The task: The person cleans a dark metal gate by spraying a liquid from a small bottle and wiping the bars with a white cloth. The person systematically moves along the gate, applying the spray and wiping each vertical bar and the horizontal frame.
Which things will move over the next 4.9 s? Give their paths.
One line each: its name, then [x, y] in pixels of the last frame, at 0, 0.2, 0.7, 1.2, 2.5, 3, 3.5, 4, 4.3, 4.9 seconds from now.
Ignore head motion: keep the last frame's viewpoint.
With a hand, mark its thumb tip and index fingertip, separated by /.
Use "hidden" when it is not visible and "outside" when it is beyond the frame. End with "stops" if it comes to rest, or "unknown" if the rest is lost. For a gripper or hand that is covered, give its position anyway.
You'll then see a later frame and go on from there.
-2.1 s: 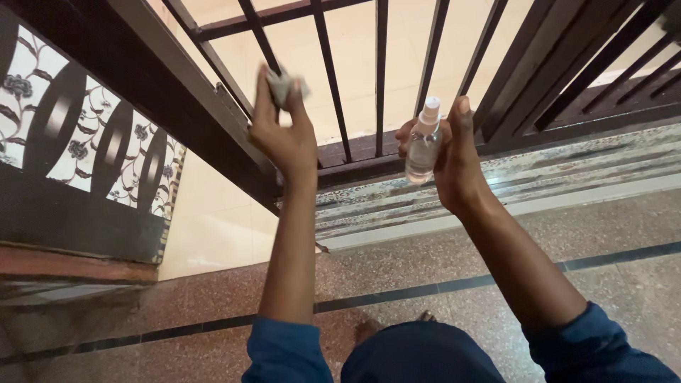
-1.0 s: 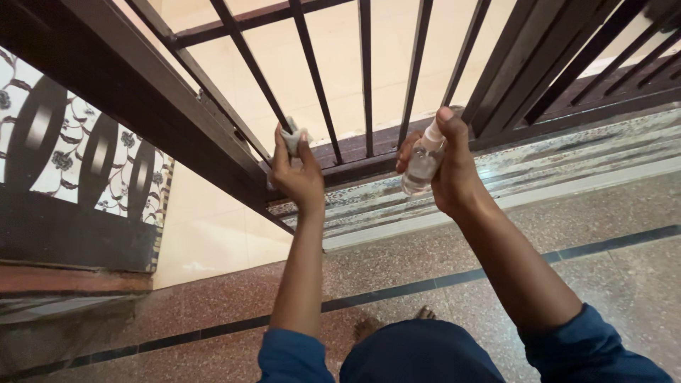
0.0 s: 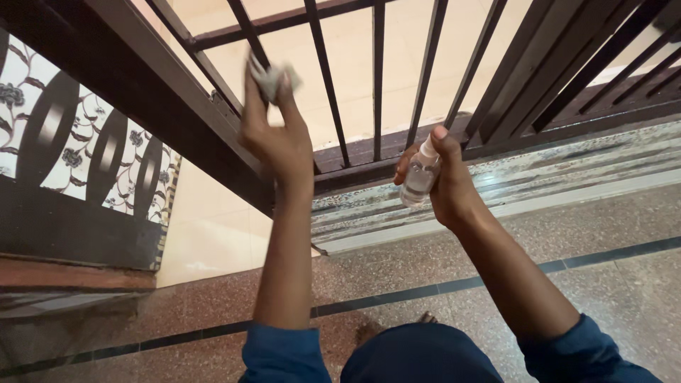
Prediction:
small white cloth: [272, 80] [272, 82] [301, 148] [267, 84] [310, 166] [281, 104] [304, 156] [285, 121] [301, 152] [317, 77]
small clear spray bottle: [420, 174] [421, 174] [420, 175] [420, 177] [422, 181] [418, 180] [414, 185] [412, 189] [408, 193] [415, 196]
left hand: [288, 88]/[260, 70] [284, 79]/[258, 62] [306, 141]/[288, 130] [280, 82]/[260, 67] [312, 160]/[298, 153] [292, 102]/[271, 88] [309, 150]/[296, 140] [297, 119]/[278, 105] [309, 148]/[289, 135] [333, 75]/[309, 59]
right hand: [436, 134]/[408, 172] [437, 135]/[409, 171] [436, 136]/[408, 174] [436, 136]/[409, 171] [439, 137]/[411, 175] [434, 137]/[407, 178] [430, 144]/[403, 184] [424, 147]/[399, 190] [422, 152]/[395, 194] [432, 155]/[403, 196]

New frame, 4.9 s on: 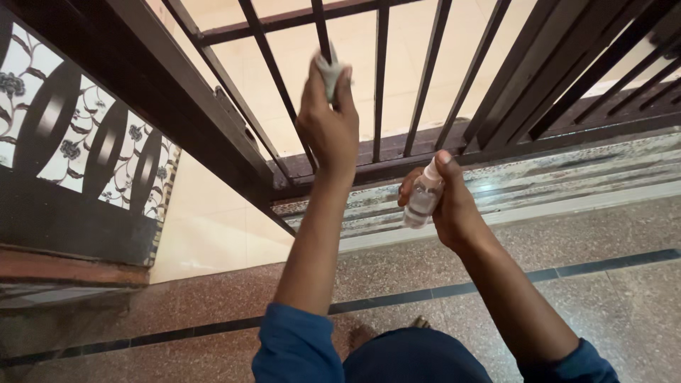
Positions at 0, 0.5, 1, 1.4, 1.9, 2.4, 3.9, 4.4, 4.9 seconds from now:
small white cloth: [330, 73] [335, 96] [341, 129] [333, 83] [347, 153] [343, 85] [331, 63] [349, 147] [339, 97]
left hand: [347, 72]/[323, 56] [349, 92]/[331, 77] [352, 126]/[342, 118] [349, 83]/[327, 67] [356, 145]/[348, 140] [361, 83]/[344, 72] [348, 64]/[324, 44] [357, 141]/[347, 131] [356, 94]/[338, 82]
right hand: [442, 156]/[410, 197] [448, 158]/[414, 197] [447, 162]/[416, 203] [452, 162]/[420, 203] [447, 163]/[417, 202] [445, 157]/[417, 195] [442, 169]/[415, 207] stops

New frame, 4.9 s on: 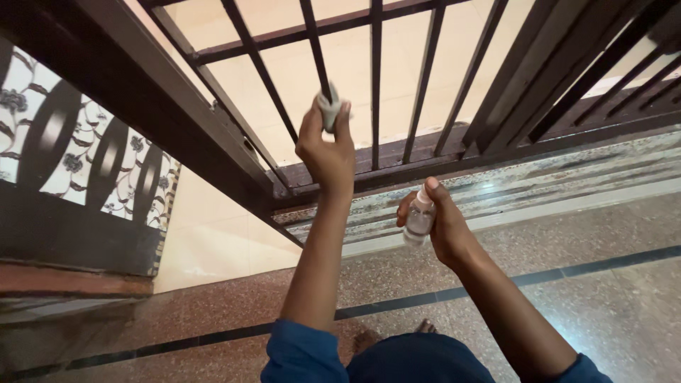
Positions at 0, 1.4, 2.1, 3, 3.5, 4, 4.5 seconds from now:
small white cloth: [330, 110] [316, 72] [328, 127] [327, 102] [338, 146] [330, 113] [329, 112]
left hand: [346, 106]/[329, 95] [336, 74]/[314, 57] [342, 122]/[324, 115] [344, 98]/[325, 86] [349, 136]/[333, 127] [344, 108]/[327, 97] [345, 107]/[330, 97]

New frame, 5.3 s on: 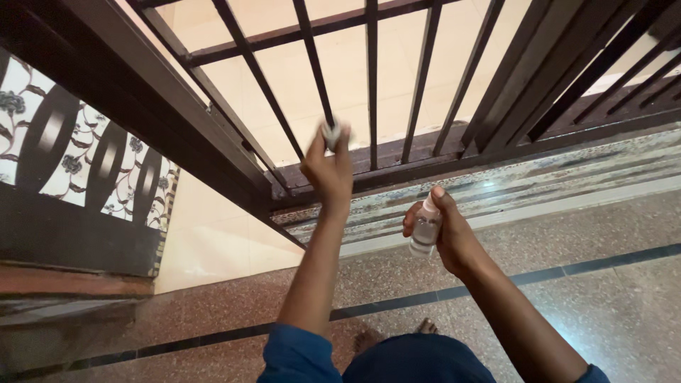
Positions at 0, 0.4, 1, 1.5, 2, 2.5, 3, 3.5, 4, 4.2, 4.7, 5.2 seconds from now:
small white cloth: [334, 134] [331, 123] [319, 78] [339, 152] [335, 140] [322, 78] [338, 143] [330, 122] [329, 116] [324, 93] [337, 145] [326, 109]
left hand: [346, 125]/[335, 118] [346, 117]/[332, 106] [339, 79]/[321, 62] [348, 140]/[340, 133] [348, 130]/[335, 124] [340, 75]/[324, 66] [350, 133]/[338, 128] [346, 118]/[328, 108] [345, 109]/[327, 99] [343, 92]/[324, 80] [348, 138]/[337, 133] [343, 103]/[326, 95]

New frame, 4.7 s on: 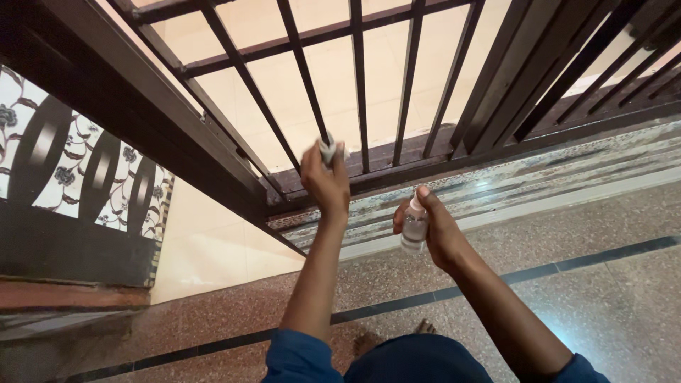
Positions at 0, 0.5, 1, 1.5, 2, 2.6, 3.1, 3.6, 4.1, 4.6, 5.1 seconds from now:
small white cloth: [330, 149] [317, 114] [326, 140] [324, 134] [312, 99] [328, 149] [320, 132] [310, 94] [329, 149] [311, 99] [328, 149]
small clear spray bottle: [415, 224] [416, 224] [417, 229] [417, 229] [418, 229] [419, 229] [419, 231] [416, 218] [411, 188] [415, 192] [417, 207]
left hand: [340, 142]/[329, 137] [334, 108]/[317, 100] [339, 131]/[323, 126] [339, 129]/[326, 123] [330, 99]/[311, 88] [340, 142]/[326, 135] [336, 124]/[324, 119] [327, 92]/[309, 81] [339, 144]/[331, 141] [328, 97]/[309, 85] [341, 145]/[320, 128]
right hand: [423, 188]/[402, 223] [426, 188]/[403, 226] [426, 191]/[404, 227] [427, 193]/[405, 228] [427, 193]/[405, 229] [427, 195]/[406, 228] [428, 196]/[407, 231] [427, 183]/[405, 219] [422, 148]/[401, 181] [428, 152]/[405, 191] [426, 168]/[405, 206]

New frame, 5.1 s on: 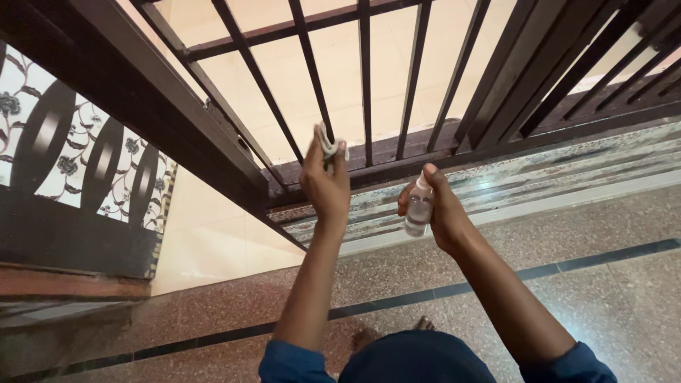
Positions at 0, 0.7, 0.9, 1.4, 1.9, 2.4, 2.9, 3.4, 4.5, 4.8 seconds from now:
small white cloth: [331, 147] [362, 52] [363, 77] [365, 79] [376, 140] [362, 81] [409, 169] [420, 174] [457, 138] [439, 140]
small clear spray bottle: [419, 206] [424, 210] [421, 211] [420, 213] [420, 217] [421, 214] [420, 210] [413, 217] [406, 234] [406, 238]
left hand: [344, 143]/[324, 126] [381, 48]/[350, 26] [380, 73]/[355, 57] [383, 76]/[360, 62] [387, 133]/[367, 119] [380, 82]/[357, 62] [404, 189]/[401, 167] [431, 228]/[425, 186] [412, 252]/[417, 211] [410, 258]/[422, 225]
right hand: [429, 167]/[407, 205] [437, 171]/[412, 208] [434, 173]/[409, 210] [433, 174]/[407, 211] [431, 179]/[408, 213] [434, 176]/[409, 211] [434, 178]/[400, 189] [430, 186]/[412, 166] [459, 144]/[462, 128] [443, 145]/[439, 133]

